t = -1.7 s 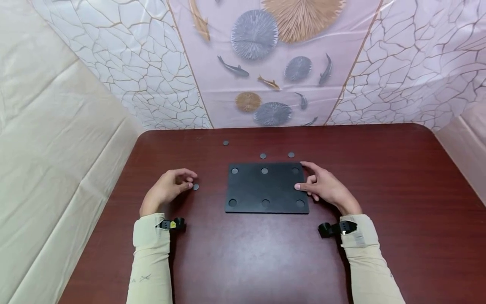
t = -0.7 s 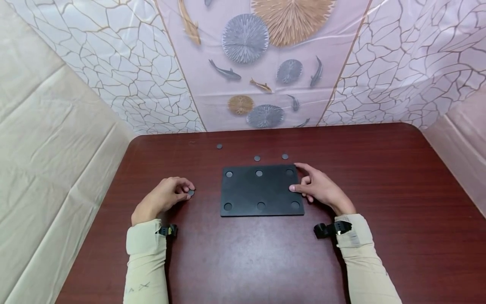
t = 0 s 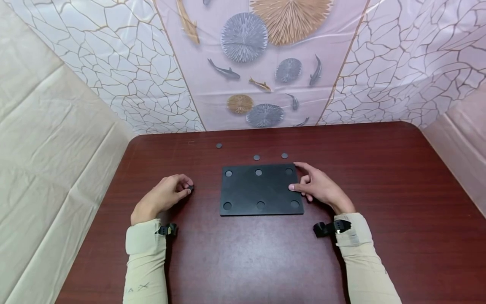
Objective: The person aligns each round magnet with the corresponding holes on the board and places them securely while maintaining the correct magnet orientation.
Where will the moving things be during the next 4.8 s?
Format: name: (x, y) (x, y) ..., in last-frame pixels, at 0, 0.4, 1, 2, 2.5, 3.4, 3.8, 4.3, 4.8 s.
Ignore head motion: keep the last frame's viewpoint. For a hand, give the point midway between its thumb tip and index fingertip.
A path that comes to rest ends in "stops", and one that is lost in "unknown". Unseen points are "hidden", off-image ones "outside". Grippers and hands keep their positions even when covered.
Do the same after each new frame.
small round gray magnet: (191, 187) (192, 187) (201, 182) (214, 178) (220, 176) (233, 176) (242, 176) (252, 172) (261, 172)
left hand: (196, 188) (198, 187) (207, 182) (221, 178) (227, 176) (240, 178) (247, 178) (257, 174) (267, 172)

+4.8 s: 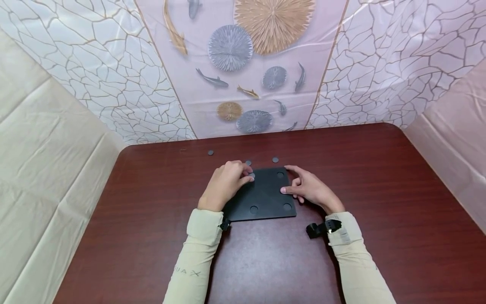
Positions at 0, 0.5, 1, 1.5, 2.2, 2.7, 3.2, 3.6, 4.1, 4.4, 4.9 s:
small round gray magnet: (252, 176) (262, 172) (269, 169) (272, 169) (277, 168) (278, 169) (279, 172) stops
left hand: (258, 176) (268, 174) (274, 171) (276, 168) (283, 167) stops

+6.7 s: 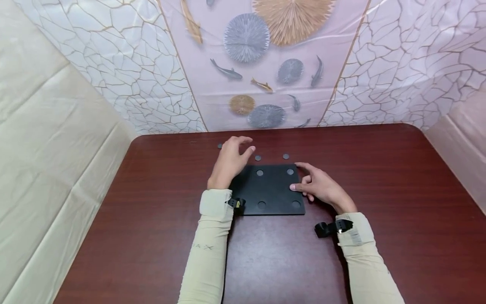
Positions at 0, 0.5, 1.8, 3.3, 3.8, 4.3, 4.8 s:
left hand: (258, 144) (237, 142) (226, 148) (229, 149) (228, 153) (225, 153) (233, 151)

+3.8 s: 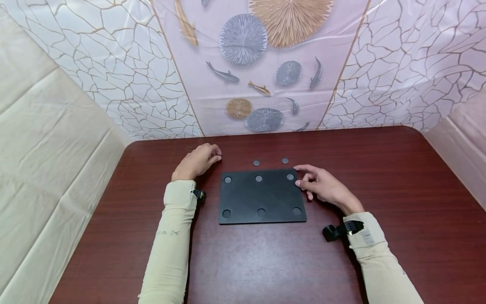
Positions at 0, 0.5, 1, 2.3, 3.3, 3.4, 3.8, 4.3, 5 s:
small round gray magnet: (285, 160) (285, 160) (285, 160) (285, 160) (285, 161) (285, 161) (284, 161) (277, 160) (266, 166)
left hand: (226, 158) (222, 158) (230, 156) (281, 158) (291, 162) (290, 162) (288, 161) (282, 161) (271, 167)

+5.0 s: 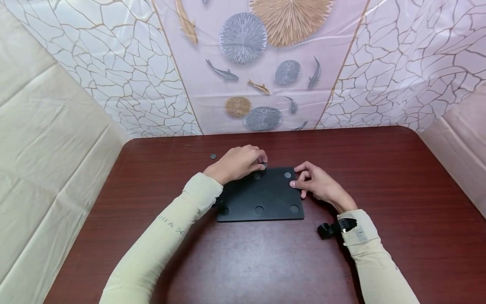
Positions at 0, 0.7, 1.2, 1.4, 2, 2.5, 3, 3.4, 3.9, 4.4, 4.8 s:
small round gray magnet: (264, 165) (250, 176) (238, 187) (234, 194) (227, 203) (225, 208) stops
left hand: (270, 166) (256, 177) (243, 189) (239, 195) (232, 204) (230, 209) (229, 211) (229, 212) (233, 208) (242, 188) (249, 173)

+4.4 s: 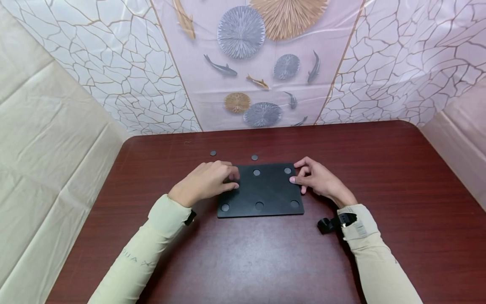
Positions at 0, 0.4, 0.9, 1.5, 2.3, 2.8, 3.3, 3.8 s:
left hand: (242, 184) (249, 169) (254, 159) (260, 156) (259, 158) (260, 158) stops

